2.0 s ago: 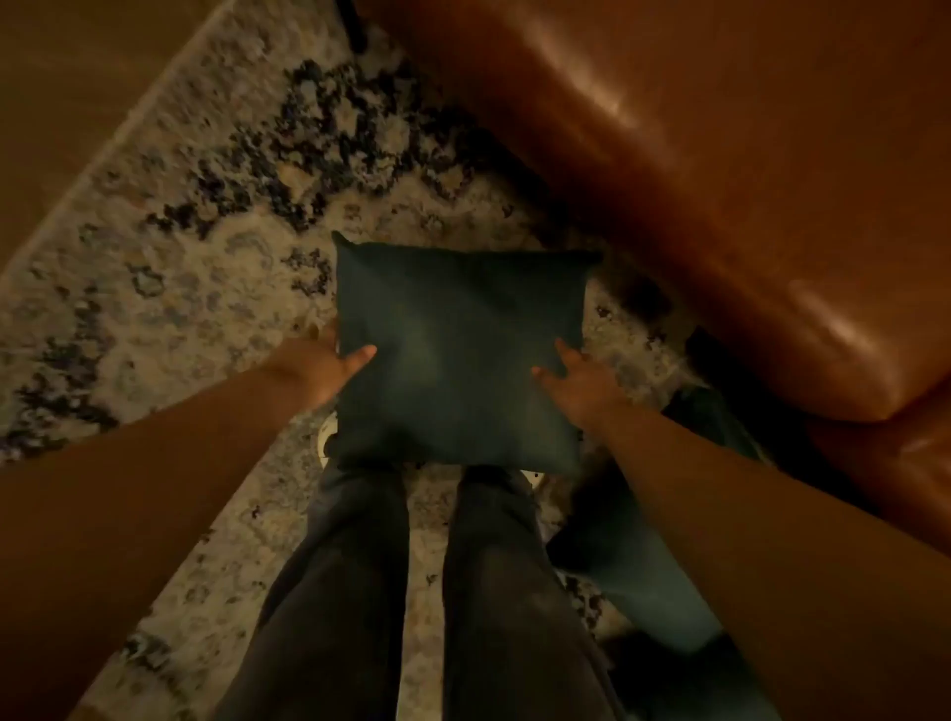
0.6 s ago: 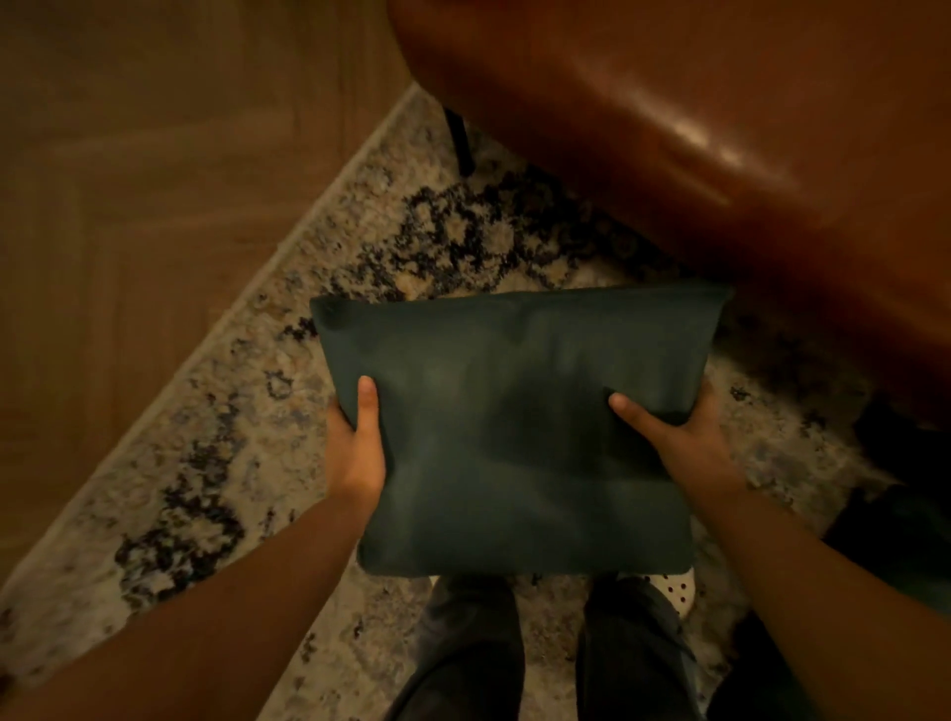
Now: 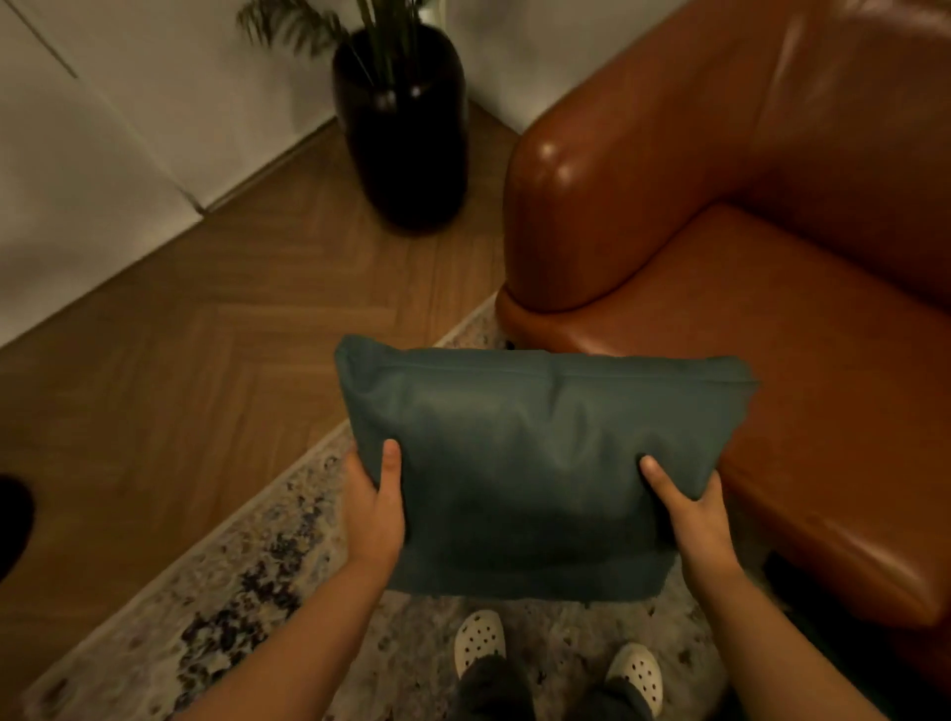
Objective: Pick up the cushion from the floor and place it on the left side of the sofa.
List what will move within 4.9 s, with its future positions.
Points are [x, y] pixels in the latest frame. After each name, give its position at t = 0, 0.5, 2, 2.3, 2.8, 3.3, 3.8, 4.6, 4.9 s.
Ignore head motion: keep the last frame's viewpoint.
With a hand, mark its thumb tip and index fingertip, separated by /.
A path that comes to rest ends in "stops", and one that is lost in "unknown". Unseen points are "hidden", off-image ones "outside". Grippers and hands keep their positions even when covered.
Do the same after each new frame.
teal square cushion: [535, 468] [582, 360] [656, 261] [655, 269] [639, 286] [623, 285] [622, 280] [623, 241] [623, 241]
left hand: [389, 433]/[379, 423] [395, 332]/[377, 309] [625, 155]/[602, 225] [639, 159]/[618, 243] [617, 218]/[627, 256] [627, 177]/[620, 229] [716, 164]/[639, 201] [914, 449]/[847, 375] outside/[950, 529]
right hand: [638, 460]/[669, 448] [876, 293]/[857, 287] [716, 121]/[690, 138] [729, 127]/[712, 98] [702, 194]/[681, 142] [723, 177]/[702, 133] [765, 175]/[759, 128] [911, 444]/outside outside

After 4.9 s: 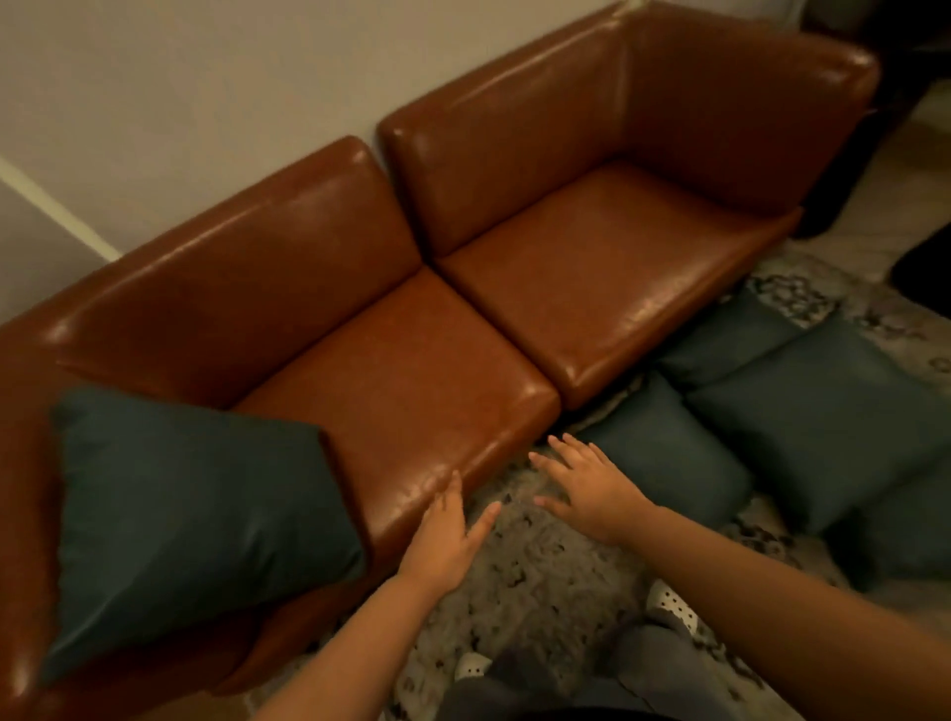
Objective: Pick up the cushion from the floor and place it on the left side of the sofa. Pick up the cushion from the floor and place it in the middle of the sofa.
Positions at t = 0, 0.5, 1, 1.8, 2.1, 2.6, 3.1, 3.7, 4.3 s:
teal square cushion: [664, 458] [664, 458] [664, 458] [670, 454] [663, 461] [669, 459] [686, 476] [714, 379] [490, 305]
left hand: [501, 501]/[459, 469] [675, 452]/[617, 435] [711, 416]/[666, 396] [647, 413]/[619, 403] [640, 401]/[612, 402] [640, 392]/[622, 414] [645, 392]/[611, 417] [607, 343]/[588, 357] [341, 334]/[362, 360]
right hand: [527, 495]/[529, 449] [773, 471]/[758, 442] [797, 456]/[802, 452] [728, 466]/[744, 494] [726, 468]/[745, 504] [732, 460]/[741, 488] [755, 464]/[755, 494] [847, 349]/[795, 367] [606, 212]/[576, 247]

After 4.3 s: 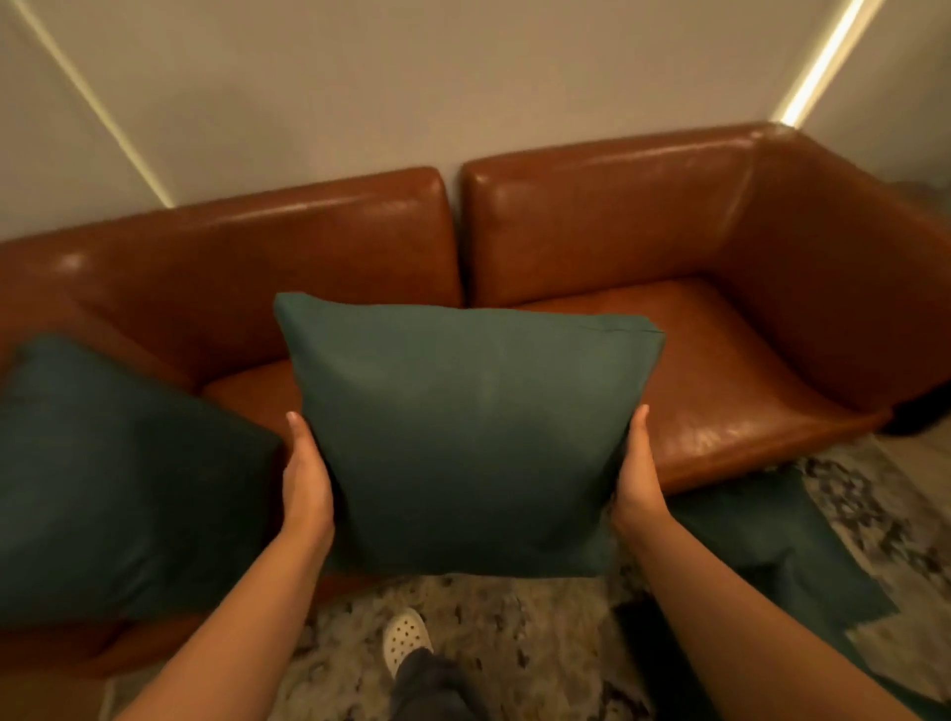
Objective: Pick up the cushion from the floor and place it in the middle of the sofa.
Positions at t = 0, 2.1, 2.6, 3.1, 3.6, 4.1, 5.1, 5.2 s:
teal square cushion: [470, 439] hidden [324, 362] [314, 354] [302, 337] stops

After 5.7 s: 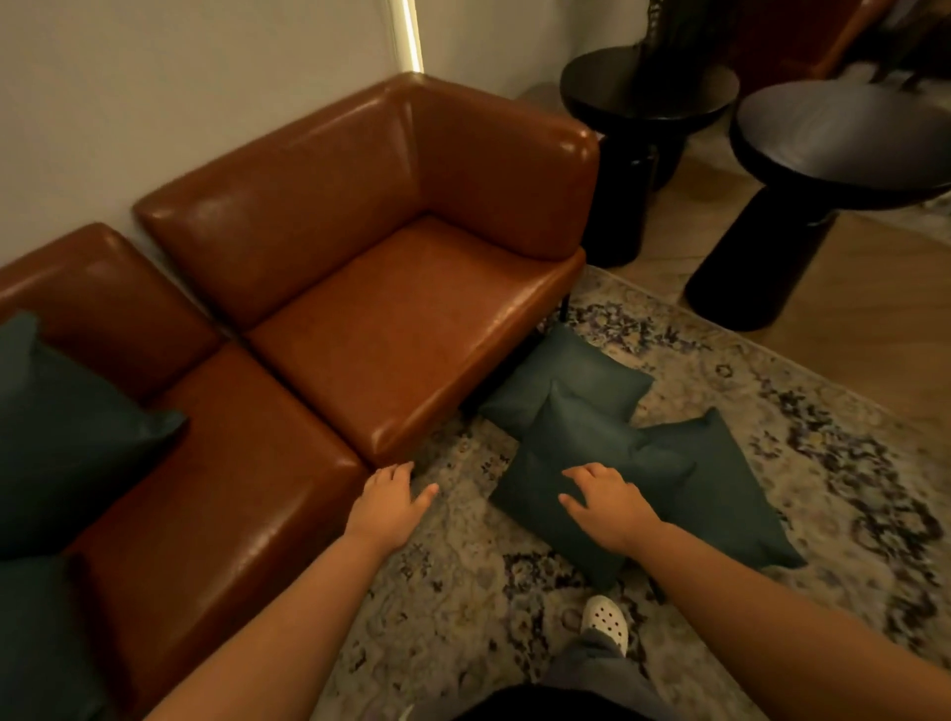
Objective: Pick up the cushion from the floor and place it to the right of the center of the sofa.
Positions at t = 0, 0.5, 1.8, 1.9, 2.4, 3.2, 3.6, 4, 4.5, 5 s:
teal square cushion: [587, 479] [587, 479] [587, 479] [587, 479] [587, 471] [600, 481] [604, 476] [601, 448] [569, 363] [475, 294]
left hand: [437, 482]/[411, 459] [537, 455]/[500, 448] [512, 396]/[498, 396] [516, 396]/[502, 397] [529, 401]/[518, 411] [540, 431]/[543, 442] [552, 423]/[556, 437] [551, 411]/[554, 419] [492, 335]/[490, 335] [332, 301]/[331, 336]
right hand: [560, 491]/[563, 467] [646, 447]/[640, 431] [580, 384]/[596, 385] [584, 389]/[601, 391] [587, 393]/[594, 400] [588, 406]/[601, 416] [618, 407]/[628, 421] [632, 398]/[644, 413] [597, 294]/[608, 322] [508, 181]/[494, 192]

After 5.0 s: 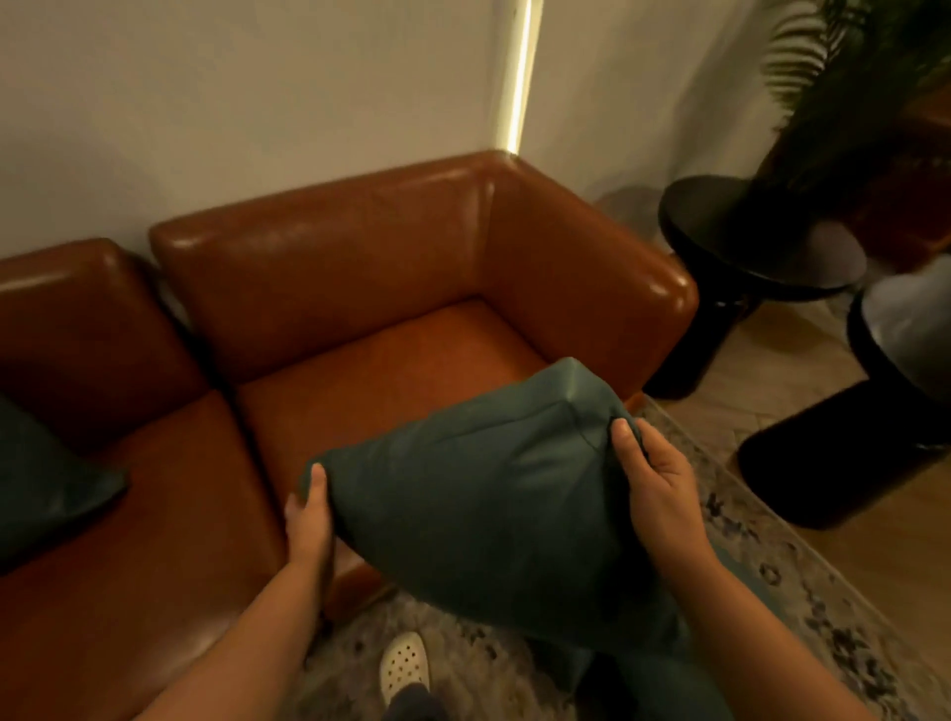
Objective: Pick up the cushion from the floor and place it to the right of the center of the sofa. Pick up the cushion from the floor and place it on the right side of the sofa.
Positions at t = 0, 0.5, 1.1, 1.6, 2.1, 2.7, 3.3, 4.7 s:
teal square cushion: [513, 513] [394, 416] [273, 400] [222, 406] [221, 409] [220, 409] [221, 386] [221, 386]
left hand: [322, 459]/[311, 482] [161, 402]/[180, 407] outside/[2, 385] outside outside [11, 329]/[16, 359] [84, 336]/[95, 362] [464, 466]/[448, 460]
right hand: [612, 425]/[587, 433] [474, 306]/[456, 312] [335, 274]/[324, 271] [288, 292]/[281, 292] [272, 276]/[266, 281] [277, 271]/[280, 278] [273, 253]/[268, 275] [569, 498]/[567, 501]

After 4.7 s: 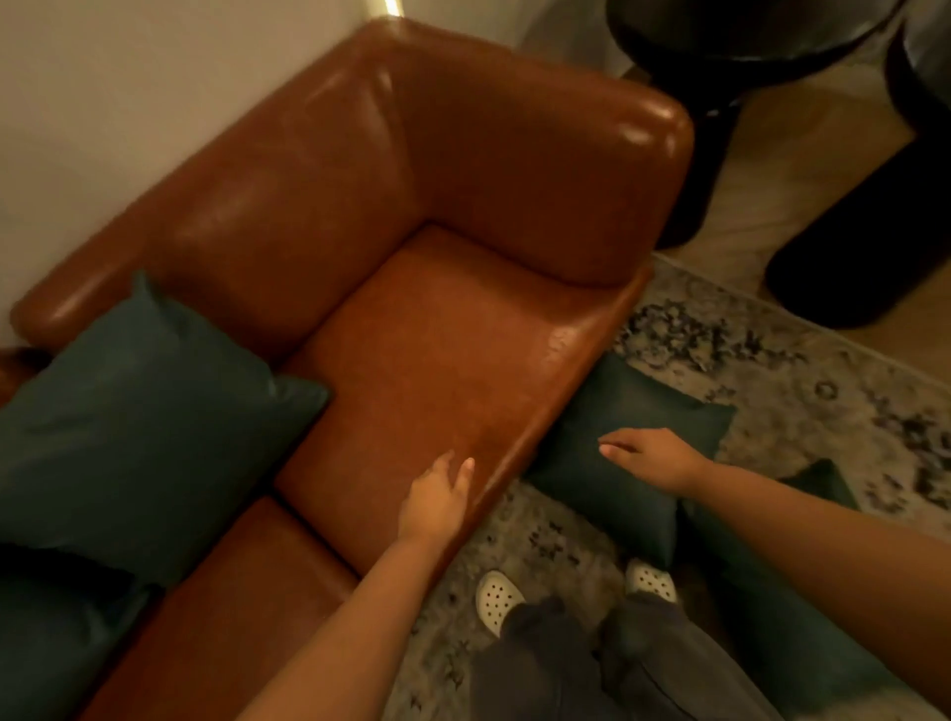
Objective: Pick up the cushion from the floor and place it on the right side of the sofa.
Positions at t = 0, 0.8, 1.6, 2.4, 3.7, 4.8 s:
teal square cushion: [632, 453] [632, 453] [622, 436] [620, 443] [669, 431] [307, 401]
left hand: [469, 459]/[452, 449] [591, 516]/[571, 518] [559, 452]/[542, 482] [545, 455]/[537, 489] [563, 458]/[545, 478] [89, 479]/[97, 511]
right hand: [600, 448]/[598, 444] [684, 499]/[683, 488] [641, 418]/[658, 396] [622, 386]/[634, 378] [755, 382]/[745, 366] [390, 305]/[426, 282]

